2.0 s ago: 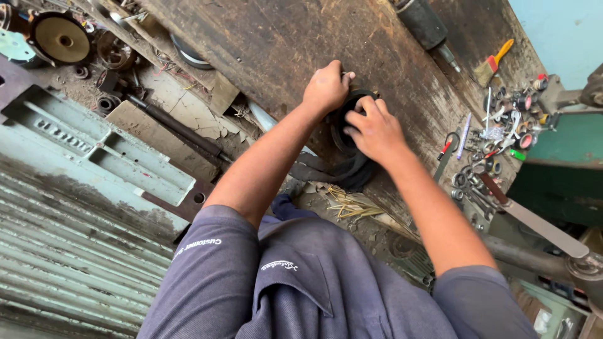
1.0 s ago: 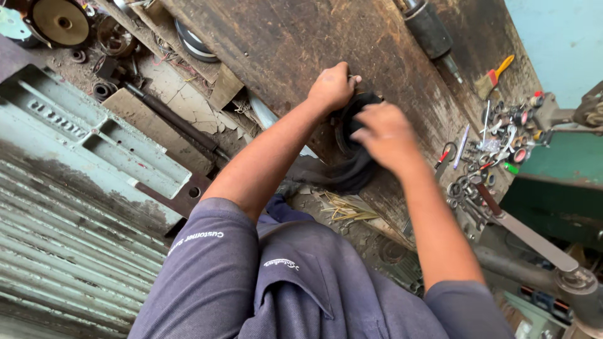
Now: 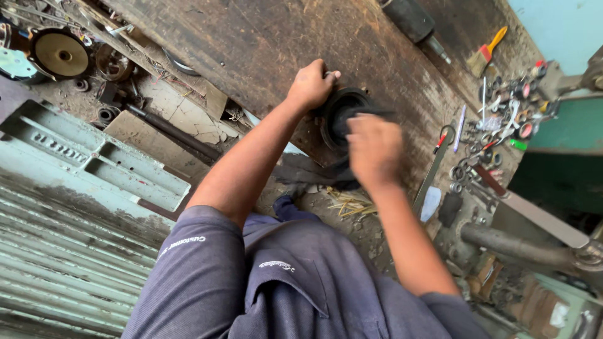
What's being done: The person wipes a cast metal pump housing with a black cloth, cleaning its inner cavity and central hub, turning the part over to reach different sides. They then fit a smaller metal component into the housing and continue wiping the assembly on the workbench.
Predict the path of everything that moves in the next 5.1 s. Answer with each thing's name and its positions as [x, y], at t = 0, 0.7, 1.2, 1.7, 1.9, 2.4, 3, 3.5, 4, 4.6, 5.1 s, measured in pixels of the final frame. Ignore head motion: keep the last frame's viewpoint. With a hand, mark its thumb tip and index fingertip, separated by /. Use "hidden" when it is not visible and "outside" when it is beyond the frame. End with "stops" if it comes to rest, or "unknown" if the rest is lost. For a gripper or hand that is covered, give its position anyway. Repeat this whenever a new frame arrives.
round cast metal pump housing: [345, 115] [350, 122] [352, 121] [334, 146] [330, 149] [331, 147] [331, 145] [334, 147] [330, 148] [329, 128] [332, 131]
black cloth: [330, 169] [333, 173] [317, 173] [352, 175] [354, 170] [336, 176] [343, 170] [323, 188] [384, 180] [347, 174] [340, 174]
left hand: [341, 68]/[326, 71] [342, 75]/[325, 76] [344, 75]/[327, 76] [311, 144]/[303, 150] [312, 145]/[298, 156] [309, 143]/[297, 151] [311, 143]/[299, 152] [313, 142]/[301, 150] [313, 143]/[302, 144] [329, 107]/[314, 101] [328, 105]/[312, 105]
right hand: [352, 138]/[353, 124] [362, 155]/[353, 149] [340, 161]/[335, 134] [361, 171]/[358, 159] [354, 176]/[356, 165] [339, 172]/[339, 166] [339, 166]/[344, 163] [335, 170]/[340, 172] [432, 171]/[432, 163] [357, 155]/[353, 147] [356, 156]/[350, 150]

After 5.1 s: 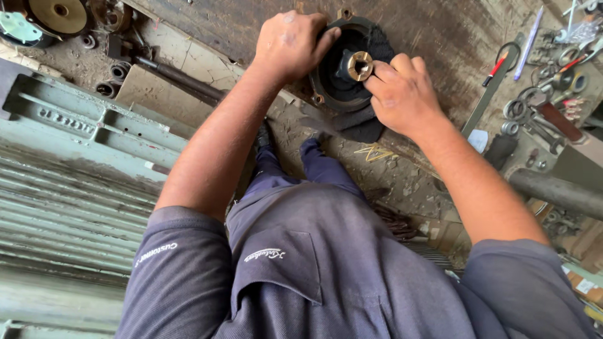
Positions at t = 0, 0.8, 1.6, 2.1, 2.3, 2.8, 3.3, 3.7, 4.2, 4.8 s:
round cast metal pump housing: [346, 66] [352, 61] [354, 58] [355, 56] [352, 57] [351, 59] [345, 54] [335, 54] [332, 60] [329, 62]
black cloth: [358, 120] [375, 110] [354, 115] [362, 109] [415, 93] [356, 121] [380, 93] [349, 116] [350, 114] [355, 110]
left hand: [337, 31]/[319, 33] [344, 30]/[324, 31] [346, 27]/[328, 26] [345, 27]/[327, 25] [344, 26]/[325, 26] [337, 13]/[325, 24] [321, 6]/[326, 12] [319, 17]/[333, 14] [342, 14]/[325, 21] [342, 21]/[326, 26]
right hand: [378, 96]/[369, 88] [413, 68]/[412, 64] [378, 88]/[370, 82] [404, 85]/[408, 64] [493, 53]/[508, 38] [376, 75]/[381, 43] outside [354, 79]/[341, 83] [336, 61]/[337, 51] [342, 88]/[335, 82]

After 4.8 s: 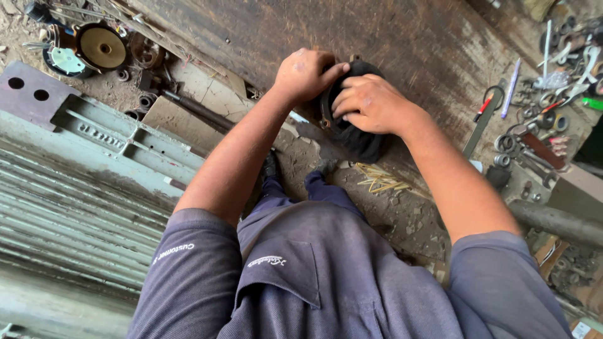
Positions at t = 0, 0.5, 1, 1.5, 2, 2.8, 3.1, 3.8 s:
round cast metal pump housing: [336, 98] [337, 96] [338, 99] [346, 100] [353, 100] [339, 103] stops
black cloth: [358, 139] [360, 134] [356, 145] [357, 140] [376, 142] [350, 144] stops
right hand: [347, 120]/[341, 114] [348, 104]/[343, 96] [335, 102]/[344, 93] [347, 104]/[352, 80] [410, 109]/[436, 93] [348, 109]/[348, 102] [346, 104]/[348, 97] [348, 94]/[351, 85]

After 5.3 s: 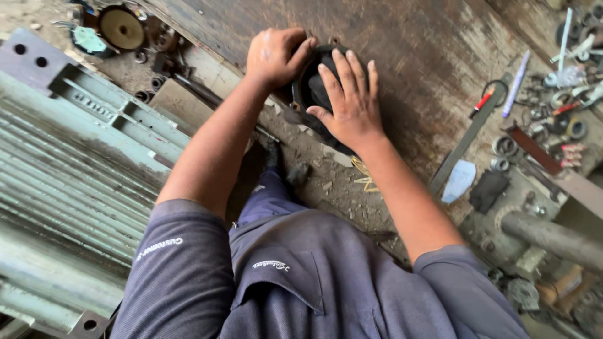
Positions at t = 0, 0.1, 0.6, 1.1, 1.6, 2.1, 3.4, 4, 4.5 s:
round cast metal pump housing: [316, 83] [319, 81] [329, 84] [319, 83] [321, 81] [323, 78] [334, 83] [338, 92] [340, 94]
black cloth: [325, 99] [333, 122] [358, 130] [349, 138] [347, 135] [341, 136] [312, 126] [350, 139] [355, 138]
left hand: [314, 41]/[299, 50] [312, 40]/[299, 48] [309, 40]/[304, 43] [308, 38]/[299, 43] [308, 37]/[301, 42] [311, 36]/[304, 40] [322, 59]/[303, 54] [328, 70]/[313, 62] [331, 70]/[319, 62]
right hand: [322, 100]/[338, 66] [310, 102]/[324, 66] [397, 67]/[388, 69] [312, 98]/[319, 76] [312, 92]/[321, 76] [310, 79]/[329, 66] [325, 118]/[328, 113] [373, 92]/[363, 91] [376, 84]/[353, 68]

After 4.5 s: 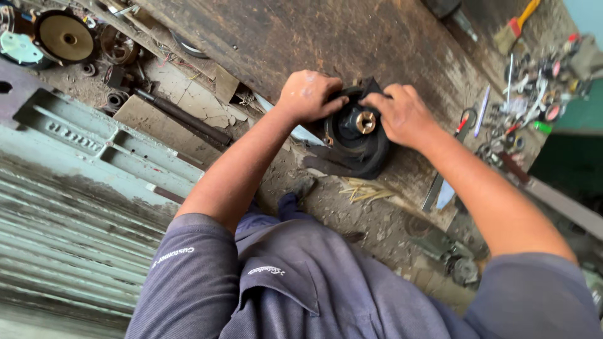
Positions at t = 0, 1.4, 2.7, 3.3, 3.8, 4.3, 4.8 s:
round cast metal pump housing: [352, 122] [361, 139] [348, 127] [353, 120] [353, 123] [360, 127] [359, 133]
black cloth: [367, 160] [364, 177] [390, 162] [336, 134] [338, 138] [351, 152] [351, 173]
left hand: [346, 101]/[332, 93] [363, 139]/[347, 124] [333, 80]/[336, 104] [324, 73]/[345, 100] [328, 78]/[345, 101] [366, 106]/[350, 114] [364, 108]/[345, 117]
right hand: [384, 113]/[365, 100] [369, 161]/[379, 150] [404, 148]/[423, 136] [330, 146]/[329, 126] [339, 146]/[348, 133] [368, 150]/[368, 137] [363, 167]/[372, 158]

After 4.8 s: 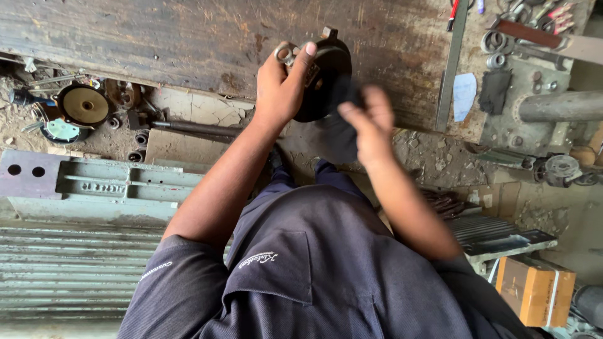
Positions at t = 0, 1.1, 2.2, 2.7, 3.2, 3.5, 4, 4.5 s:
round cast metal pump housing: [320, 77] [329, 76] [353, 93] [360, 100] [362, 105] [356, 104] [348, 105] [342, 102]
black cloth: [337, 122] [319, 126] [399, 123] [484, 100] [413, 102] [386, 103] [392, 89] [417, 74]
left hand: [309, 48]/[301, 66] [323, 56]/[309, 70] [360, 82]/[337, 73] [358, 112]/[351, 80] [365, 117]/[361, 85] [358, 117]/[351, 89] [341, 102]/[342, 60] [329, 105]/[329, 45]
right hand: [347, 110]/[354, 97] [336, 110]/[344, 96] [422, 122]/[425, 110] [506, 48]/[534, 7] unknown

